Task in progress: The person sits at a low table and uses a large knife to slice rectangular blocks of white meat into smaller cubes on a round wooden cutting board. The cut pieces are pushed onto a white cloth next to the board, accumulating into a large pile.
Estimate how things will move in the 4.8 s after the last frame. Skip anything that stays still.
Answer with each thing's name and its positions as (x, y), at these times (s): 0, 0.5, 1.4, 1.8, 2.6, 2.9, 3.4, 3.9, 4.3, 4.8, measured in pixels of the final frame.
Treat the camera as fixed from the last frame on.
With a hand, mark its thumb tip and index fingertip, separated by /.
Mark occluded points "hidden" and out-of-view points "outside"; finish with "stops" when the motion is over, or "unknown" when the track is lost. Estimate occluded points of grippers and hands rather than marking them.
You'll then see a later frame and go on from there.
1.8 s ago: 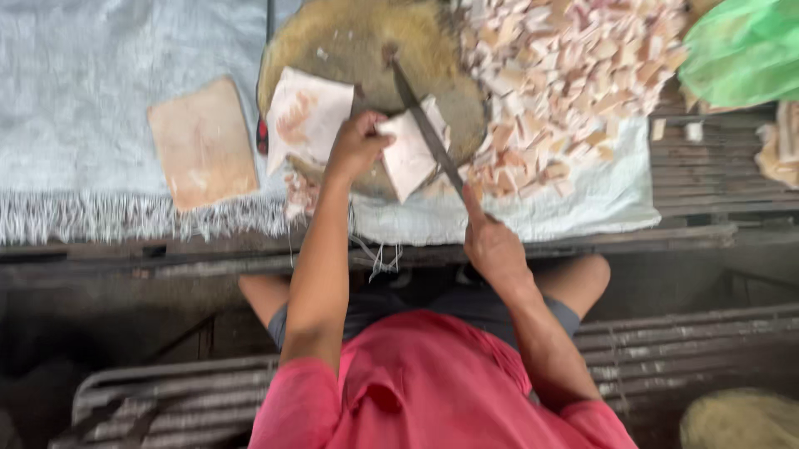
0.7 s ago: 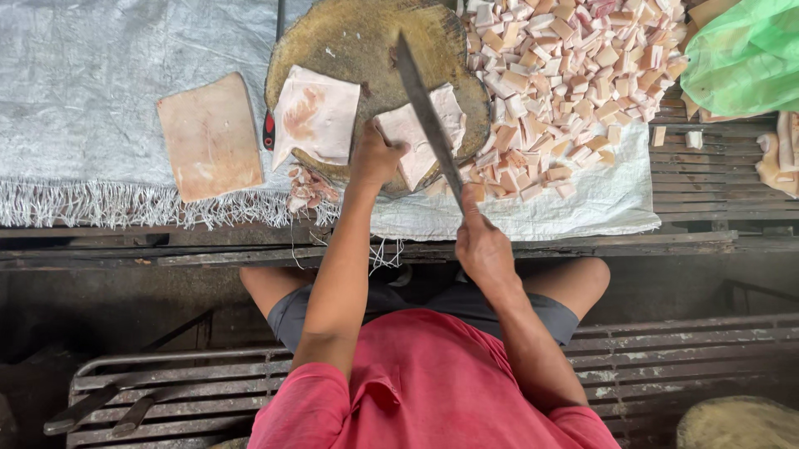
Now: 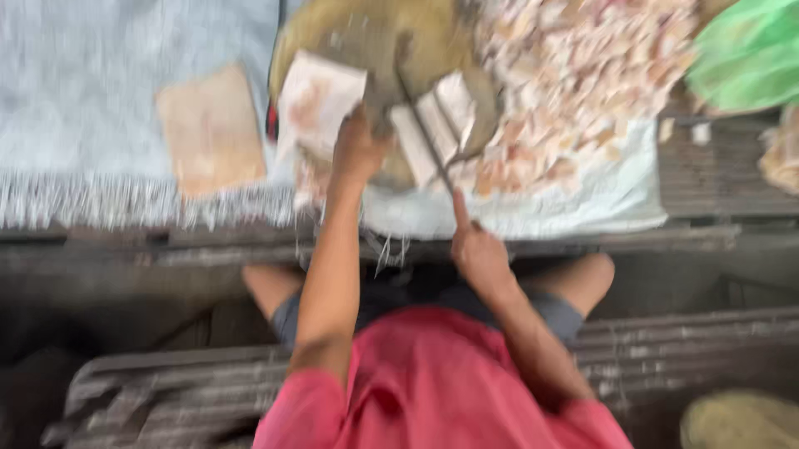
large knife: (428, 140) (470, 127) (494, 135) (476, 125) (426, 134) (471, 135) (458, 129) (485, 94) (444, 131) (440, 120)
white slab of pork fat: (432, 128) (441, 137) (456, 126) (396, 34) (359, 21) stops
pork fat slab with pink patch: (318, 106) (318, 106) (318, 106) (318, 106) (377, 129) (400, 127) (418, 134) (404, 135) (412, 138) (418, 126)
left hand: (397, 133)/(365, 93) (439, 145)/(436, 118) (429, 141)/(457, 102) (396, 86)/(406, 32) (369, 129)/(354, 119) (397, 126)/(384, 105) (411, 119)/(394, 81) (400, 163)/(348, 132) (405, 154)/(349, 127) (426, 145)/(378, 106)
right hand: (459, 232)/(464, 188) (475, 206)/(490, 165) (488, 197)/(508, 163) (475, 195)/(492, 158) (444, 211)/(450, 169) (483, 220)/(495, 182) (481, 219)/(490, 183) (513, 210)/(522, 172) (479, 223)/(483, 184) (470, 203)/(475, 165)

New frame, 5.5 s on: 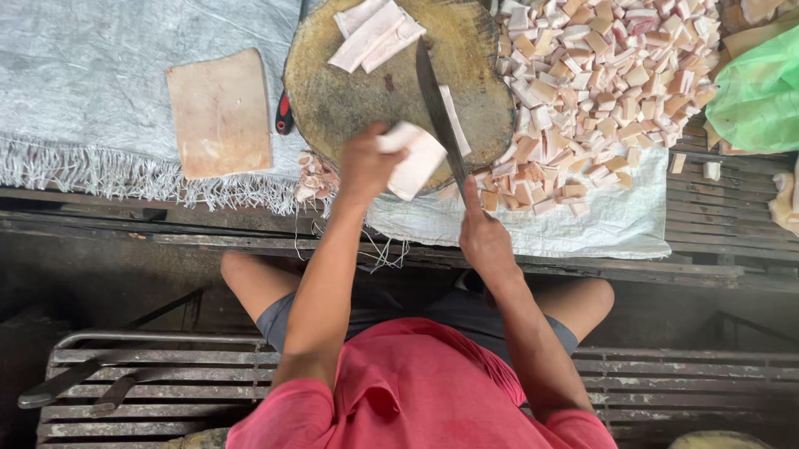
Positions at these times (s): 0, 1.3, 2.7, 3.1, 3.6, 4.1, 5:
large knife: (444, 131) (425, 134) (416, 157) (436, 151) (511, 156) (498, 146) (458, 146)
pork fat slab with pink patch: (412, 158) (409, 138) (421, 157) (426, 167) (447, 149) (463, 149) (384, 86)
left hand: (404, 152)/(387, 131) (387, 147)/(376, 138) (389, 159)/(350, 128) (418, 177)/(402, 150) (405, 141)/(475, 120) (430, 162)/(468, 115) (365, 125)/(363, 79)
right hand: (466, 216)/(473, 176) (469, 236)/(470, 202) (462, 240)/(458, 203) (456, 233)/(465, 196) (498, 228)/(522, 199) (489, 211)/(510, 184) (457, 208)/(472, 177)

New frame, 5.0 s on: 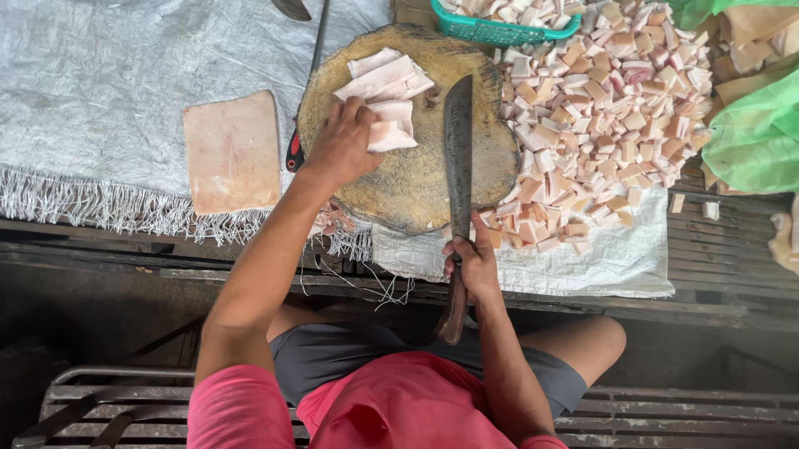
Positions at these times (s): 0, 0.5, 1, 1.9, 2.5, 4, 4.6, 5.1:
large knife: (459, 181) (502, 182) (473, 198) (474, 180) (451, 196) (511, 193) (485, 195) (450, 194)
pork strip with brown skin: hidden (349, 135) (349, 135) (349, 135) (349, 135) (440, 192) (435, 192) (426, 201)
left hand: (370, 161)/(369, 118) (441, 222)/(429, 179) (383, 214)/(406, 196) (397, 211)/(420, 194) (404, 208)/(424, 192) (435, 209)/(428, 189) (429, 207)/(417, 181) (404, 220)/(405, 196)
right hand: (459, 241)/(474, 210) (508, 276)/(526, 242) (495, 285)/(505, 248) (492, 286)/(502, 251) (488, 286)/(493, 250) (510, 285)/(528, 250) (496, 287)/(512, 252) (479, 291)/(484, 256)

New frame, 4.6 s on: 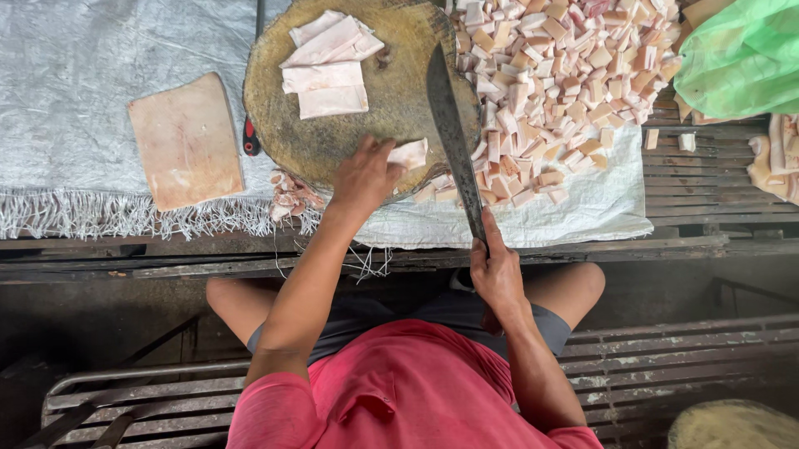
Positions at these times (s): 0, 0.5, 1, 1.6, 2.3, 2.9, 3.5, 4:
large knife: (457, 152) (421, 155) (420, 158) (435, 149) (466, 143) (514, 142) (480, 131) (448, 147)
pork strip with brown skin: (406, 155) (398, 165) (408, 168) (404, 165) (421, 149) hidden hidden hidden
white pork fat strip: (333, 102) (333, 102) (333, 102) (333, 102) (333, 102) (348, 102) (409, 155) (403, 161)
left hand: (402, 172)/(388, 147) (379, 188)/(377, 164) (390, 184)/(388, 161) (401, 176)/(396, 158) (415, 152)/(413, 134) (346, 130)/(331, 96) (398, 178)/(392, 146) (376, 190)/(383, 165)
right hand: (478, 244)/(490, 207) (462, 251)/(463, 214) (461, 256)/(461, 217) (476, 257)/(481, 215) (484, 250)/(498, 213) (513, 228)/(530, 195) (497, 244)/(515, 210) (480, 247)/(487, 210)

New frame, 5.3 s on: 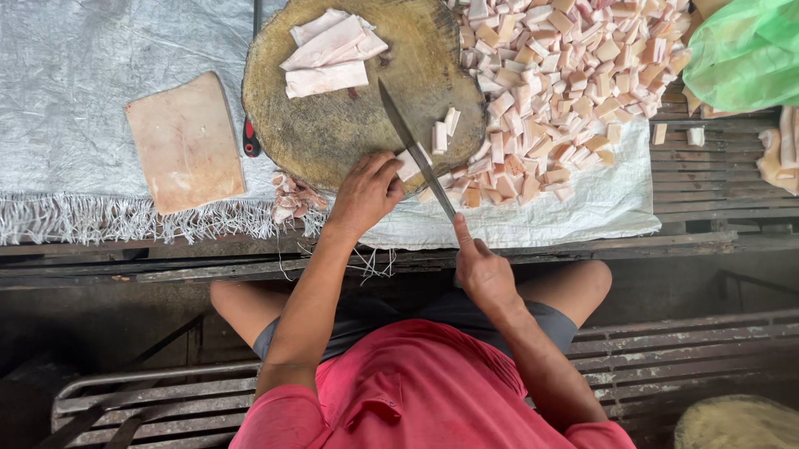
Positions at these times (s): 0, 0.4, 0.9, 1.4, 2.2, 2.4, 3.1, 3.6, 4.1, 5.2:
large knife: (417, 155) (416, 153) (409, 193) (485, 151) (491, 120) (437, 141) (448, 128) (453, 123) (426, 153) (479, 134)
white pork fat strip: (326, 79) (326, 79) (332, 85) (399, 149) (409, 172) (411, 168) (401, 174) (399, 174) (398, 178) hidden
white pork fat strip: (322, 44) (322, 44) (322, 44) (322, 44) (322, 44) (322, 44) (322, 44) (322, 44) (322, 44) (418, 159)
left hand: (394, 183)/(396, 167) (394, 190)/(394, 166) (320, 118)/(307, 79) (384, 176)/(384, 146) (377, 195)/(384, 178) (381, 191)/(386, 174) (388, 189)/(390, 171) (388, 185)/(388, 172) (376, 173)/(377, 156) (400, 189)/(401, 161)
right hand: (466, 253)/(465, 215) (464, 254)/(465, 220) (466, 267)/(469, 226) (503, 236)/(514, 203) (511, 246)/(527, 211) (477, 244)/(482, 209) (490, 250)/(500, 214) (489, 250)/(501, 215) (467, 259)/(475, 216) (501, 238)/(514, 201)

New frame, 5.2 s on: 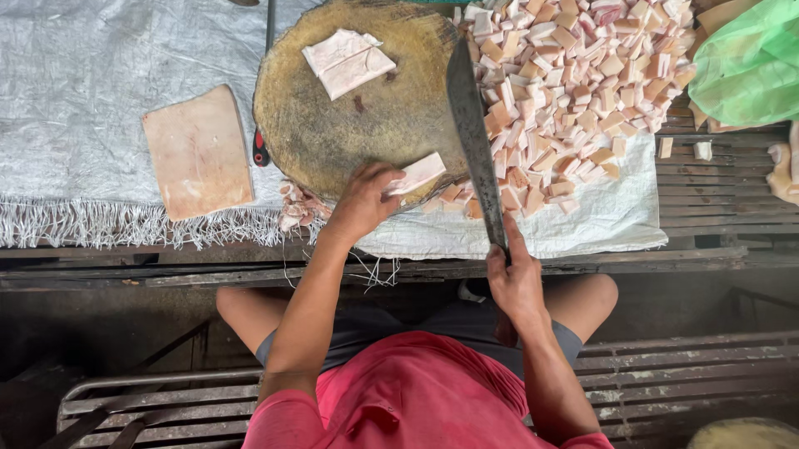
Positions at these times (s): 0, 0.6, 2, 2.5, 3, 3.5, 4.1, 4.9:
large knife: (477, 150) (445, 141) (431, 146) (424, 168) (470, 138) (476, 141) (521, 119) (425, 154)
white pork fat strip: (415, 175) (398, 185) (392, 191) (392, 193) hidden hidden hidden hidden
white pork fat strip: (357, 72) (357, 72) (357, 72) (357, 72) (366, 70) (376, 82) (405, 177) (396, 179)
left hand: (399, 202)/(401, 175) (374, 211)/(375, 193) (369, 197)/(380, 189) (374, 192)/(377, 183) (354, 89)/(332, 55) (379, 113)/(350, 88) (382, 204)/(381, 175) (382, 203)/(382, 185)
right hand: (498, 252)/(512, 215) (487, 261)/(497, 223) (478, 267)/(487, 231) (465, 276)/(472, 235) (495, 223)/(511, 188) (494, 224)/(506, 193) (514, 245)/(539, 216) (470, 249)/(473, 210)

